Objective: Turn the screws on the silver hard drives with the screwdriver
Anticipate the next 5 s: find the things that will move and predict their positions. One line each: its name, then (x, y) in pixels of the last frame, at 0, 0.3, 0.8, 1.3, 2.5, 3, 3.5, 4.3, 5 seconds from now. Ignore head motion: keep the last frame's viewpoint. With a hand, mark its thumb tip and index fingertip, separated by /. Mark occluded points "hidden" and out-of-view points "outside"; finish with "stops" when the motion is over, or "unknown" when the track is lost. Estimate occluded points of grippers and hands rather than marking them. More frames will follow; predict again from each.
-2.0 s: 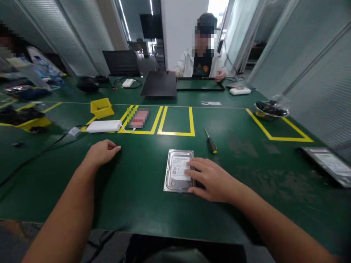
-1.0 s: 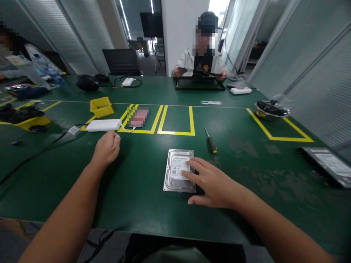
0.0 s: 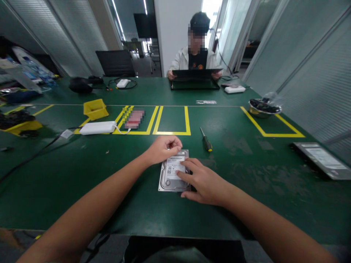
left hand: (181, 149)/(180, 150) (182, 149)/(183, 149) (182, 148)/(186, 147) (184, 146)/(185, 148) (188, 150)/(189, 150) (188, 150)/(189, 150) (188, 151)/(189, 150) (185, 155)/(187, 154) (187, 162)/(188, 152)
right hand: (183, 196)/(177, 174) (182, 196)/(176, 174) (184, 195)/(176, 173) (184, 197)/(177, 174) (184, 196)/(177, 173) (184, 196)/(177, 173) (185, 197)/(177, 174) (188, 169)/(191, 169) (207, 146)/(208, 142)

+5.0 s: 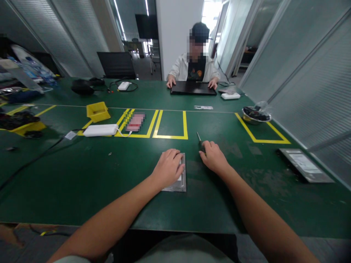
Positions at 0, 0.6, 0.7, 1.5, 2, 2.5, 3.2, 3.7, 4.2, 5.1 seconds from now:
black and yellow screwdriver: (202, 145) (201, 144) (201, 143) (206, 142) (204, 144) (202, 145) (195, 142) (186, 136) stops
right hand: (201, 151)/(203, 147) (201, 150)/(199, 146) (201, 149)/(199, 147) (206, 144)/(205, 137) (207, 142)/(206, 139) (203, 143)/(202, 140) (193, 141)/(193, 139) (183, 135)/(182, 130) (185, 136)/(180, 130) (187, 135)/(183, 132)

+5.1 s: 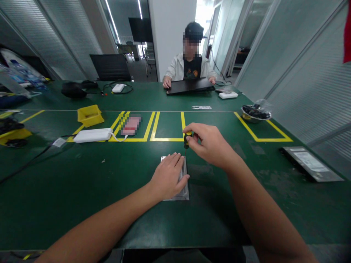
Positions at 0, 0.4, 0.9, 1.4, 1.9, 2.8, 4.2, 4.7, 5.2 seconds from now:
left hand: (189, 176)/(185, 158) (189, 176)/(185, 157) (188, 176)/(185, 158) (187, 175)/(185, 158) (187, 175)/(185, 158) (185, 170)/(186, 158) (184, 171)/(185, 161) stops

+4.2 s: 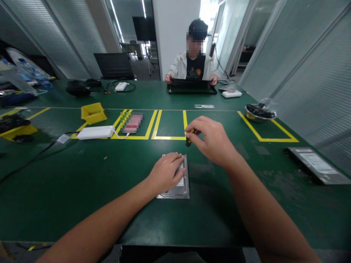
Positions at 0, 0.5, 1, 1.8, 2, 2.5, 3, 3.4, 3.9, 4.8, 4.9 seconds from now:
right hand: (188, 134)/(186, 135) (189, 135)/(185, 135) (192, 134)/(185, 131) (188, 135)/(182, 129) (187, 134)/(183, 131) (190, 133)/(183, 129) (191, 134)/(182, 134) (191, 133)/(181, 131) (191, 134)/(184, 136) (192, 135)/(183, 133) (191, 136)/(183, 133)

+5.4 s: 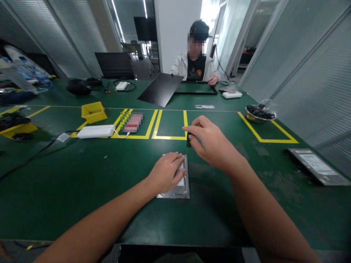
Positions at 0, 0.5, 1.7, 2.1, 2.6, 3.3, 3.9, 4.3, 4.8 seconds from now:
right hand: (192, 135)/(184, 134) (188, 132)/(192, 130) (189, 133)/(187, 132) (189, 134)/(188, 135) (195, 134)/(185, 130) (191, 135)/(186, 132) (192, 132)/(186, 130) (197, 134)/(186, 131) (191, 133)/(190, 137)

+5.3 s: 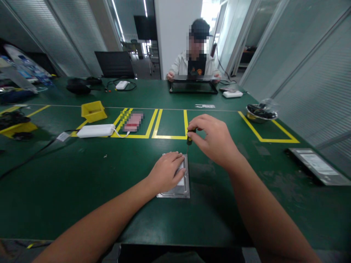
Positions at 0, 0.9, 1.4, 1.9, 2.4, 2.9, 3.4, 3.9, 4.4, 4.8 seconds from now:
right hand: (192, 133)/(189, 134) (193, 134)/(186, 132) (192, 135)/(185, 126) (192, 133)/(186, 130) (190, 134)/(184, 128) (196, 134)/(184, 131) (194, 133)/(190, 134) (199, 133)/(188, 131) (193, 133)/(187, 132) (193, 133)/(185, 127)

